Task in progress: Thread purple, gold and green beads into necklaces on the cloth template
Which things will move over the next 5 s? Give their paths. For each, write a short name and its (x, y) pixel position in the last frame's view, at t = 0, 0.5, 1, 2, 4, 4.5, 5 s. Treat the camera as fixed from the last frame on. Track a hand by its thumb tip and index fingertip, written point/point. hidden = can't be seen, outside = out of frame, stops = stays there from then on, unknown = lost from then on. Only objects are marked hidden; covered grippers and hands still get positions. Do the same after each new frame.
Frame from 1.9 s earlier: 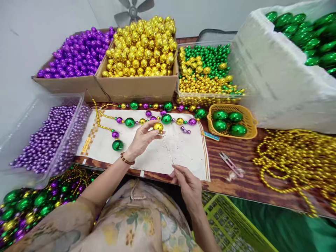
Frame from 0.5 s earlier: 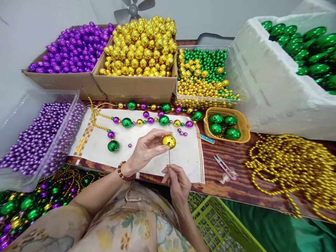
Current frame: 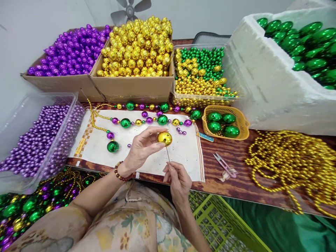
large gold bead: (165, 139) (161, 134) (165, 139) (192, 154) hidden hidden (199, 164)
long threaded needle: (168, 155) (163, 154) (163, 156) (196, 144) hidden hidden (202, 155)
left hand: (165, 144)/(165, 131) (163, 137)/(162, 128) (168, 144)/(167, 132) (177, 133)/(183, 130) (214, 65)/(214, 63) (210, 72)/(211, 68) (238, 56)/(237, 59)
right hand: (170, 165)/(165, 163) (164, 169)/(160, 167) (163, 168)/(158, 166) (187, 164)/(186, 162) unknown

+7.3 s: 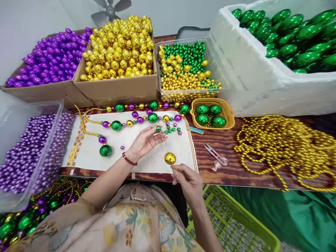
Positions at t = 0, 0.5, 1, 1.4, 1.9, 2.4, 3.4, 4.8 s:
large gold bead: (170, 159) (167, 152) (166, 152) (179, 155) (172, 155) (172, 154) (168, 158) (161, 156)
long threaded needle: (165, 146) (165, 144) (166, 145) (182, 139) (170, 139) (171, 141) (164, 143) (159, 144)
small green bead: (159, 129) (163, 137) (166, 145) (180, 148) (171, 148) (172, 147) (166, 150) (160, 149)
medium purple bead: (149, 112) (149, 112) (149, 112) (149, 112) (149, 112) (149, 110) (155, 128) (156, 133)
left hand: (157, 128)/(160, 126) (163, 136)/(165, 134) (167, 144)/(168, 141) (154, 137)/(156, 136) (144, 111)/(147, 111) (150, 111)/(149, 109) (157, 132)/(157, 124) (154, 133)/(154, 127)
right hand: (174, 169)/(170, 169) (169, 162)/(166, 162) (165, 160)/(165, 161) (176, 162)/(177, 163) (172, 162)/(171, 164) (172, 162)/(172, 164) (169, 165)/(168, 167) (163, 163)/(162, 166)

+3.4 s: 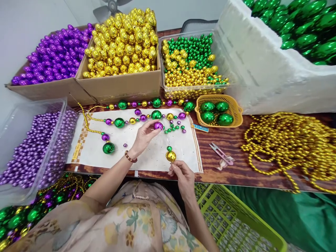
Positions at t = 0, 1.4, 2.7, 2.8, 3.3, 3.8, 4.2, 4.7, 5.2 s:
large gold bead: (171, 156) (164, 154) (167, 151) (168, 150) (158, 153) (155, 157) (147, 155) hidden hidden
long threaded needle: (167, 141) (162, 142) (167, 141) (168, 140) (170, 134) (198, 136) (239, 140) hidden hidden
small green bead: (170, 148) (163, 147) (167, 145) (168, 144) (163, 146) (162, 153) (154, 152) hidden hidden
medium purple bead: (158, 126) (158, 131) (167, 137) (169, 136) (168, 139) (171, 150) (163, 150) (138, 143) (138, 145)
left hand: (161, 130)/(160, 122) (157, 131)/(158, 125) (164, 134)/(166, 129) (165, 133)/(169, 128) (170, 133)/(175, 135) (176, 143)/(178, 151) (168, 147)/(168, 151) (141, 148)/(141, 144) (145, 144)/(147, 136)
right hand: (173, 164)/(171, 166) (166, 161)/(165, 164) (168, 157)/(167, 159) (167, 158)/(167, 160) (171, 153)/(168, 153) (191, 139)/(189, 139) (222, 145)/(222, 146) unknown

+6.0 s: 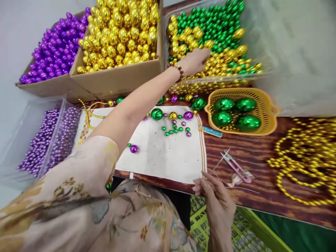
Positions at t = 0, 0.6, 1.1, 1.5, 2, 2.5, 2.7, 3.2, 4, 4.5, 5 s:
long threaded needle: (219, 161) (167, 171) (159, 168) (158, 162) (173, 145) (196, 159) (205, 160) (206, 156) (179, 151) (163, 153) (161, 152)
small gold bead: hidden (150, 138) (148, 141) (151, 143) (164, 166) (172, 168) (175, 168) stops
large green bead: (222, 119) (222, 119) (222, 119) (222, 119) (222, 119) (222, 119) (222, 119) (230, 116) (166, 139) (154, 126) (154, 127)
left hand: (200, 62)/(197, 69) (147, 138)/(151, 138) (141, 143)/(146, 138) (148, 149)/(151, 137) (173, 153)/(174, 156) (199, 161)/(199, 166) (218, 138)/(215, 135) (242, 126)/(230, 114) (165, 151)/(166, 129) (151, 132)/(153, 117) (149, 131)/(152, 117)
right hand: (201, 181)/(201, 175) (169, 180)/(167, 177) (164, 184)/(161, 179) (165, 181)/(161, 177) (172, 170)/(168, 171) (185, 163)/(182, 162) (194, 164)/(189, 165) (193, 171)/(189, 168) (174, 168)/(173, 165) (165, 173)/(162, 170) (163, 171)/(160, 168)

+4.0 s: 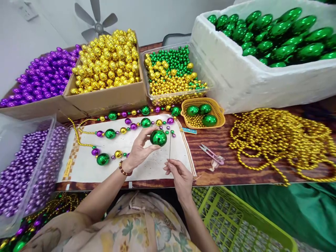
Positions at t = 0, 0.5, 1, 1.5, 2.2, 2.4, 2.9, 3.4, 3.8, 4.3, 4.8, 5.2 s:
long threaded needle: (170, 148) (157, 153) (156, 152) (157, 153) (154, 149) (160, 153) (182, 142) (181, 141) (172, 143) (161, 141) (163, 140) (172, 144)
large green bead: (159, 138) (148, 129) (148, 130) (154, 138) (152, 139) (160, 146) (182, 154) (180, 155) (173, 153) (167, 155) (164, 150) (163, 155)
small purple bead: hidden hidden hidden hidden hidden hidden hidden hidden (163, 127) (154, 129) (161, 139) hidden
left hand: (160, 146)/(158, 129) (148, 132)/(147, 122) (146, 131)/(146, 122) (152, 143)/(149, 129) (149, 144)/(148, 131) (159, 149)/(158, 135) (161, 138)/(163, 136) (161, 129)/(163, 128) (163, 126)/(163, 126) (154, 128)/(157, 126) (161, 136)/(164, 137) (174, 144)/(174, 148)
right hand: (168, 163)/(167, 161) (162, 170)/(159, 168) (160, 168)/(157, 167) (158, 162)/(155, 162) (155, 158)/(153, 154) (159, 158)/(159, 160) (177, 163)/(177, 164) (180, 164)/(179, 166) (176, 164)/(174, 165) (171, 168)/(168, 168) (167, 161)/(171, 156) (177, 155)/(177, 150)

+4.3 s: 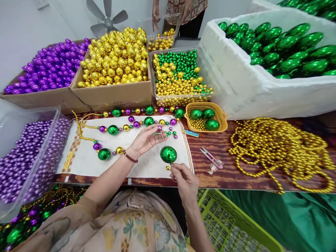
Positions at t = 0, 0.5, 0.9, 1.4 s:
long threaded needle: (164, 141) (167, 140) (176, 144) (189, 151)
small purple bead: (160, 128) (166, 138) hidden hidden
left hand: (159, 127)/(162, 125) (166, 135)/(168, 136) (178, 144)/(177, 148) (180, 156)/(179, 160)
right hand: (172, 167)/(170, 168) (169, 160)/(173, 156) (180, 155)/(179, 151) (190, 150)/(189, 149)

